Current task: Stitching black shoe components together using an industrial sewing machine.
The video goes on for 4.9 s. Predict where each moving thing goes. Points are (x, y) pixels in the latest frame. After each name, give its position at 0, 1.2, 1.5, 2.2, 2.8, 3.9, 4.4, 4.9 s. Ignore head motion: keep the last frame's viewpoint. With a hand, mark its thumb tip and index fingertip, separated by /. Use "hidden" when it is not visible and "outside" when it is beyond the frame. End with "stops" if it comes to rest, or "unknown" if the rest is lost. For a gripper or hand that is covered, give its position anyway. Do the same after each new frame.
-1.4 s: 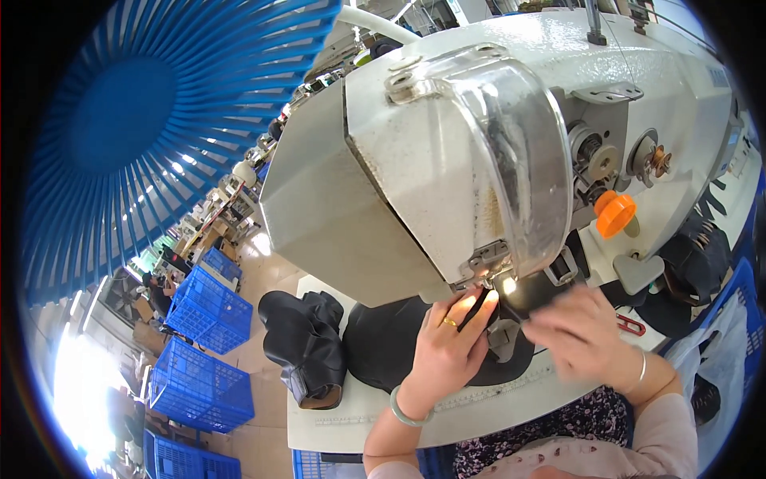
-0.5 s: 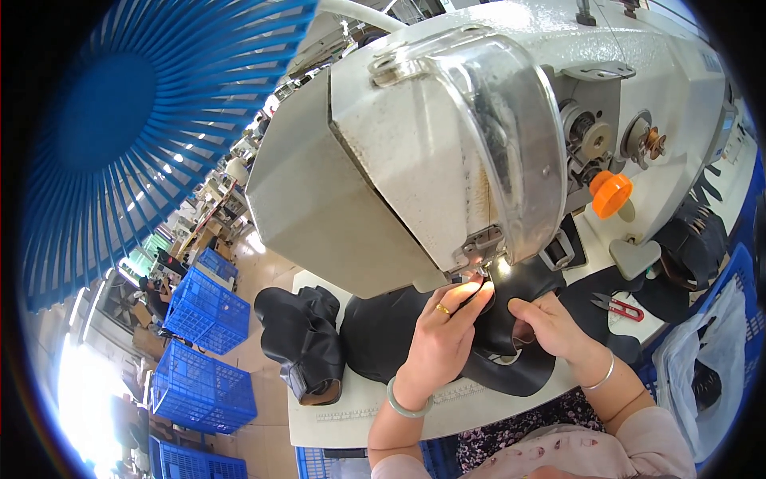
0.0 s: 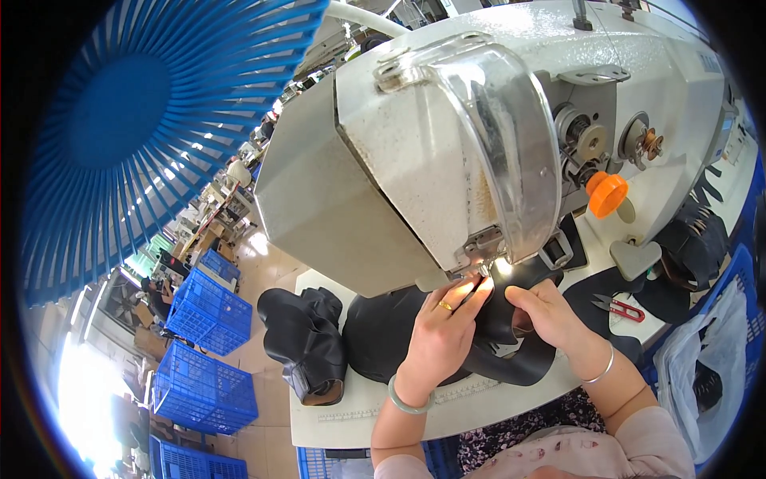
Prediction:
left hand: (463, 312)/(487, 284) (462, 310)/(487, 283) (463, 311)/(478, 285) (478, 313)/(486, 282) (488, 311)/(484, 281) (523, 322)/(508, 292) (456, 358)/(476, 338) (503, 358)/(507, 348)
right hand: (506, 288)/(519, 327) (508, 276)/(522, 305) (510, 275)/(530, 277) (506, 265)/(529, 264) (508, 259)/(525, 260) (534, 288)/(541, 275) (518, 286)/(531, 274) (522, 276)/(533, 279)

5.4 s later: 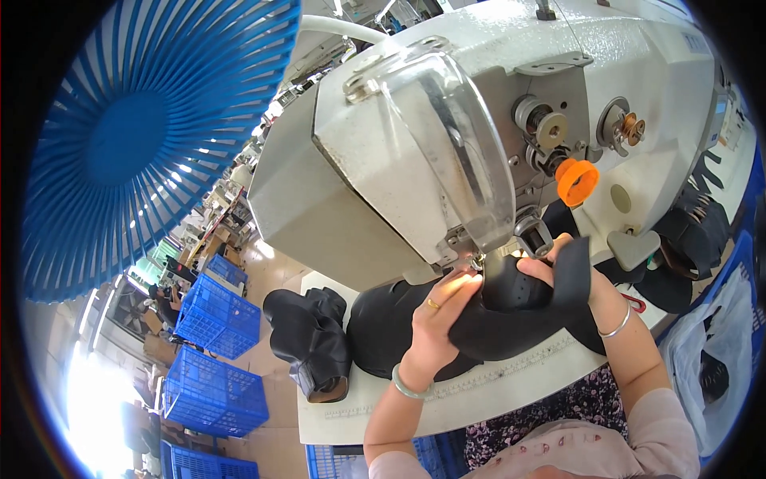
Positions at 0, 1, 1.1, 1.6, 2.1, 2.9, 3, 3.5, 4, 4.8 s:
black leather shoe upper: (515, 305) (525, 302) (527, 299) (531, 296) (529, 296) (529, 302) (529, 301) (528, 302) (525, 305) (509, 301)
left hand: (472, 311)/(477, 279) (460, 315)/(482, 278) (461, 314)/(483, 281) (461, 316)/(483, 281) (464, 314)/(485, 277) (469, 324)/(492, 284) (470, 322)/(492, 285) (480, 321)/(490, 282) (477, 324)/(489, 284) (460, 314)/(480, 277)
right hand: (514, 267)/(527, 271) (515, 246)/(528, 256) (516, 247)/(527, 252) (512, 242)/(517, 244) (522, 232)/(517, 234) (525, 243)/(529, 237) (522, 243)/(527, 237) (517, 238)/(530, 231) (519, 240)/(536, 237) (524, 238)/(535, 247)

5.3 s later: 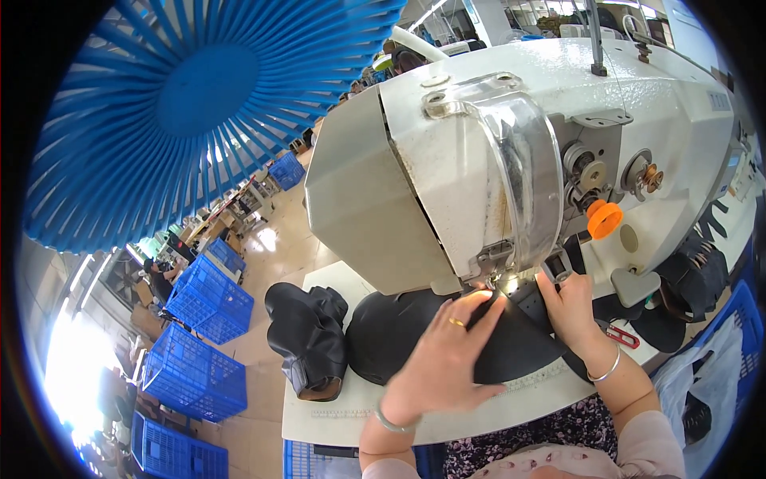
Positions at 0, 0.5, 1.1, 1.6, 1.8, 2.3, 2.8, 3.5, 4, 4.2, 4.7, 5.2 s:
left hand: (492, 384)/(498, 304) (477, 331)/(481, 300) (480, 339)/(498, 304) (478, 345)/(496, 307) (484, 347)/(499, 305) (477, 338)/(493, 300) (466, 348)/(499, 309) (463, 343)/(499, 302) (467, 340)/(499, 301) (466, 343)/(499, 305) (466, 341)/(497, 306) (459, 330)/(494, 298)
right hand: (540, 273)/(545, 278) (530, 279)/(530, 282) (529, 276)/(537, 281) (529, 274)/(537, 282) (529, 277)/(537, 280) (531, 275)/(537, 267) (528, 273)/(533, 276) (528, 272)/(537, 274) (528, 272)/(534, 273) (524, 280)/(536, 278) (528, 278)/(537, 291) (529, 271)/(546, 282)

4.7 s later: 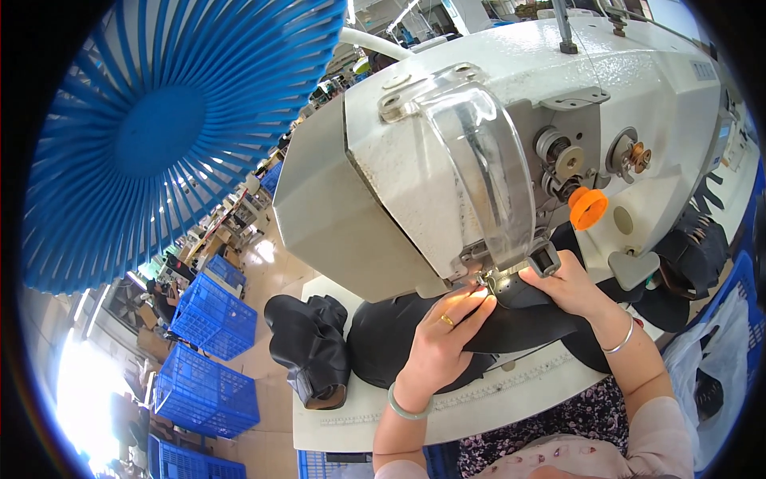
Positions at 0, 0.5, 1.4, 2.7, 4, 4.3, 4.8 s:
black leather shoe upper: (519, 311) (516, 304) (524, 303) (522, 301) (516, 300) (515, 299) (505, 297)
left hand: (464, 339)/(492, 302) (456, 328)/(488, 294) (477, 336)/(494, 302) (478, 331)/(497, 300) (479, 320)/(492, 298) (474, 314)/(488, 296) (458, 310)/(475, 289)
right hand: (522, 271)/(532, 283) (522, 263)/(541, 272) (522, 271)/(549, 275) (524, 260)/(529, 259) (525, 260)/(544, 264) (523, 265)/(543, 271) (525, 284)/(533, 289)

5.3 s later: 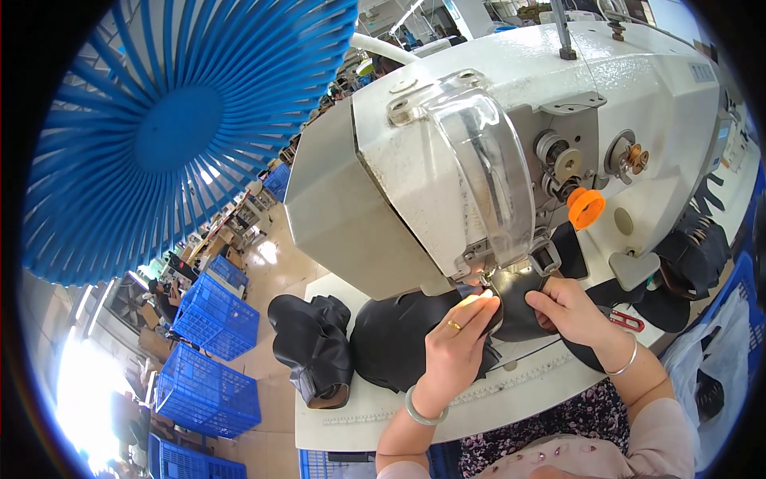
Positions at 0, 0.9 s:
right hand: (526, 295)/(542, 315) (514, 283)/(529, 308)

